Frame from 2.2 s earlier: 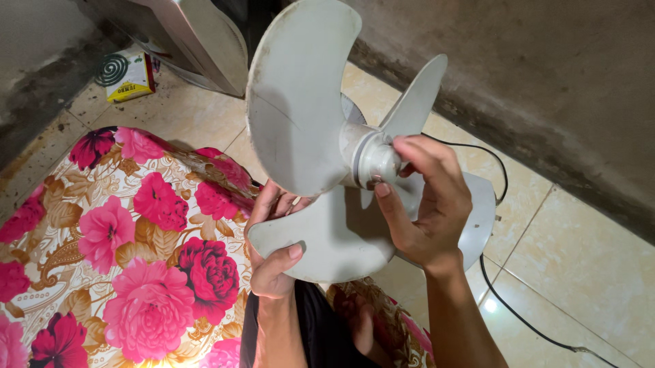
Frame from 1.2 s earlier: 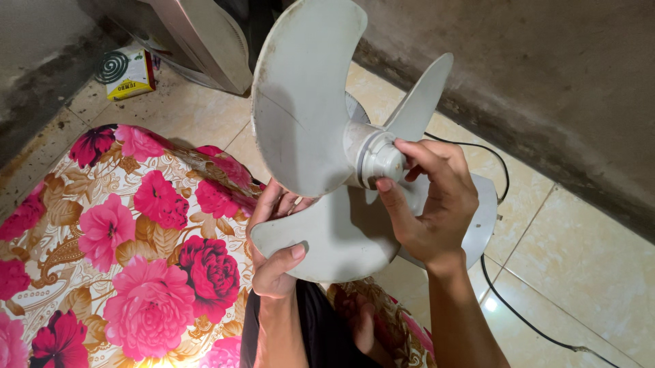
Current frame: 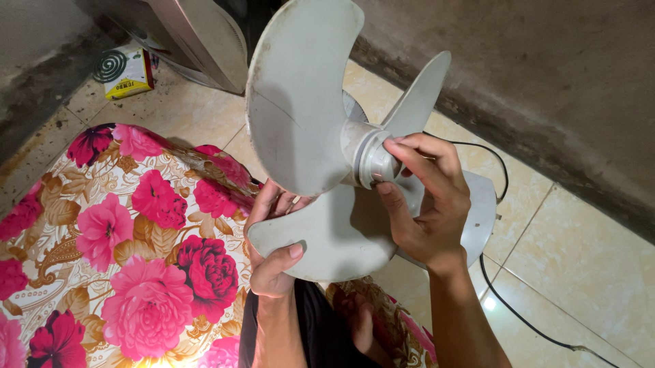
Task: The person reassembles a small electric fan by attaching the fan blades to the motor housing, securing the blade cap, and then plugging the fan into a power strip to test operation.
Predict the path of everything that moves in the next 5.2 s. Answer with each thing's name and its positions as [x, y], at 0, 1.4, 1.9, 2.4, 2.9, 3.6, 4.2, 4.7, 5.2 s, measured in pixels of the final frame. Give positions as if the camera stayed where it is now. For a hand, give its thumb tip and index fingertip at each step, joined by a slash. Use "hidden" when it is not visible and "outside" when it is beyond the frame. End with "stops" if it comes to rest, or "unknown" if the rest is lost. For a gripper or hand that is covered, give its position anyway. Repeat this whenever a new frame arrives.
grey three-blade fan propeller: [343, 153] [340, 147] [334, 148] stops
round grey blade cap: [380, 160] [378, 154] [371, 155] stops
left hand: [297, 248]/[286, 165] [293, 243]/[280, 163] [287, 246]/[277, 164] stops
right hand: [377, 181]/[393, 148] [369, 170]/[394, 135] [360, 177]/[386, 139] [358, 178]/[383, 138] [360, 173]/[388, 131] [362, 172]/[383, 140] [357, 171]/[382, 140] [355, 172]/[381, 139] [359, 177]/[387, 137]

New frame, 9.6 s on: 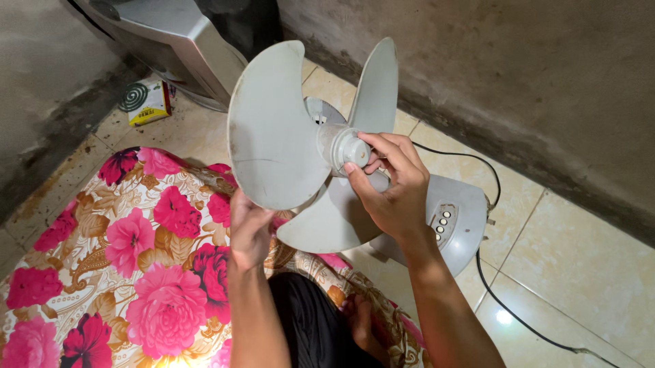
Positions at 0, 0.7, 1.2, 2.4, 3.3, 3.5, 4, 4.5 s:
left hand: [267, 208]/[276, 173] [303, 208]/[288, 161] [301, 205]/[289, 162] [302, 204]/[288, 166] [300, 207]/[286, 166] [300, 207]/[286, 166] [300, 208]/[286, 173] [297, 211]/[284, 179]

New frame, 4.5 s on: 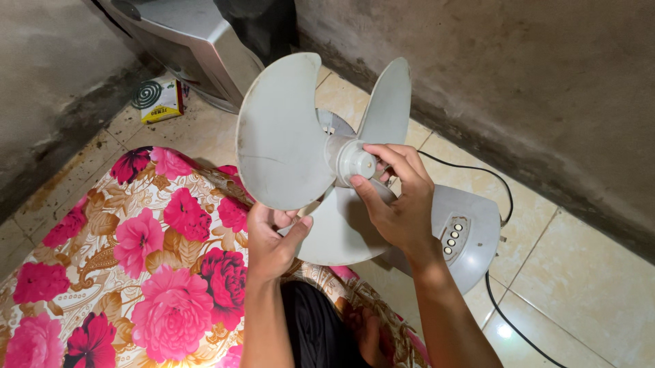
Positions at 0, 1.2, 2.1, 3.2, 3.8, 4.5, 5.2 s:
round grey blade cap: [359, 163] [367, 164] [359, 166] [358, 163] [356, 165] [344, 164] [350, 172]
left hand: [309, 221]/[298, 189] [312, 244]/[301, 171] [299, 256]/[285, 168] [293, 259]/[284, 169] [292, 263]/[284, 170] [287, 260]/[279, 170] [281, 261]/[277, 172]
right hand: [353, 177]/[367, 145] [358, 169]/[374, 149] [355, 175]/[369, 145] [354, 174]/[368, 148] [351, 179]/[368, 149] [343, 181]/[351, 148] [390, 183]/[398, 161]

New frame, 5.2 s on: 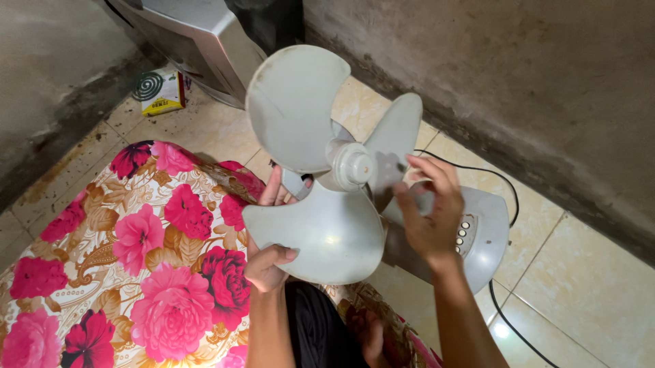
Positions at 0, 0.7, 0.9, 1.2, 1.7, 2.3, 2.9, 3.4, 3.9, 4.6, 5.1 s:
grey three-blade fan propeller: [334, 168] [335, 167] [334, 170] [346, 176] [351, 178] [350, 186] [352, 190] stops
round grey blade cap: [355, 166] [355, 166] [355, 166] [355, 166] [355, 166] [364, 188] [357, 186] [354, 186] stops
grey table fan body with buttons: [452, 235] [449, 236] [456, 239] [470, 253] [472, 257] [487, 262] [487, 266] [486, 264] [487, 262] [489, 262] [492, 262]
left hand: [285, 262]/[282, 169] [282, 263]/[276, 168] [282, 262]/[278, 169] [294, 261]/[295, 172] [296, 262]/[299, 175] [299, 266]/[308, 181] [298, 266]/[310, 188] [296, 264]/[309, 188] [297, 265]/[310, 187] [298, 262]/[310, 189] [289, 247]/[310, 198]
right hand: [398, 183]/[407, 161] [462, 252]/[513, 240] [468, 256]/[521, 245] [483, 271]/[538, 261] [496, 246]/[540, 241] [361, 203]/[383, 171] [359, 198]/[375, 175] [356, 195]/[376, 172] [360, 196]/[380, 173] [359, 198]/[373, 173] [365, 199]/[369, 176]

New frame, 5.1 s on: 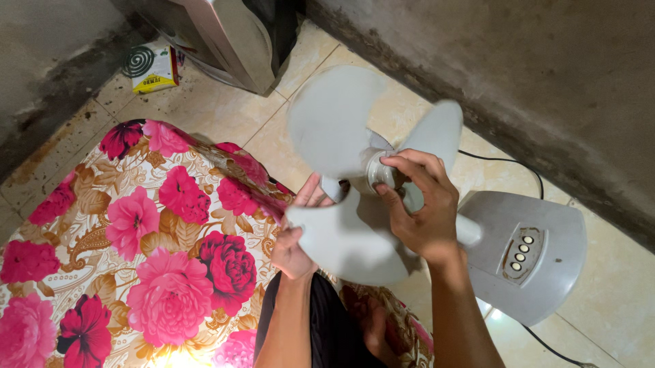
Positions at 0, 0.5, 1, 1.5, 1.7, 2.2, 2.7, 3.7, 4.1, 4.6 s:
left hand: [297, 235]/[317, 184] [300, 233]/[309, 183] [328, 236]/[321, 183] [316, 237]/[319, 210] [317, 238]/[321, 210] [315, 240]/[319, 211] [316, 241]/[318, 214] [310, 242]/[314, 213] [310, 244]/[315, 214] [309, 248]/[316, 216]
right hand: [379, 185]/[385, 160] [390, 178]/[391, 153] [380, 176]/[392, 152] [384, 185]/[389, 162] [386, 181]/[404, 155] [384, 182]/[406, 156] [386, 192]/[399, 163] [381, 189]/[397, 166] [383, 197]/[396, 163] [379, 197]/[389, 168]

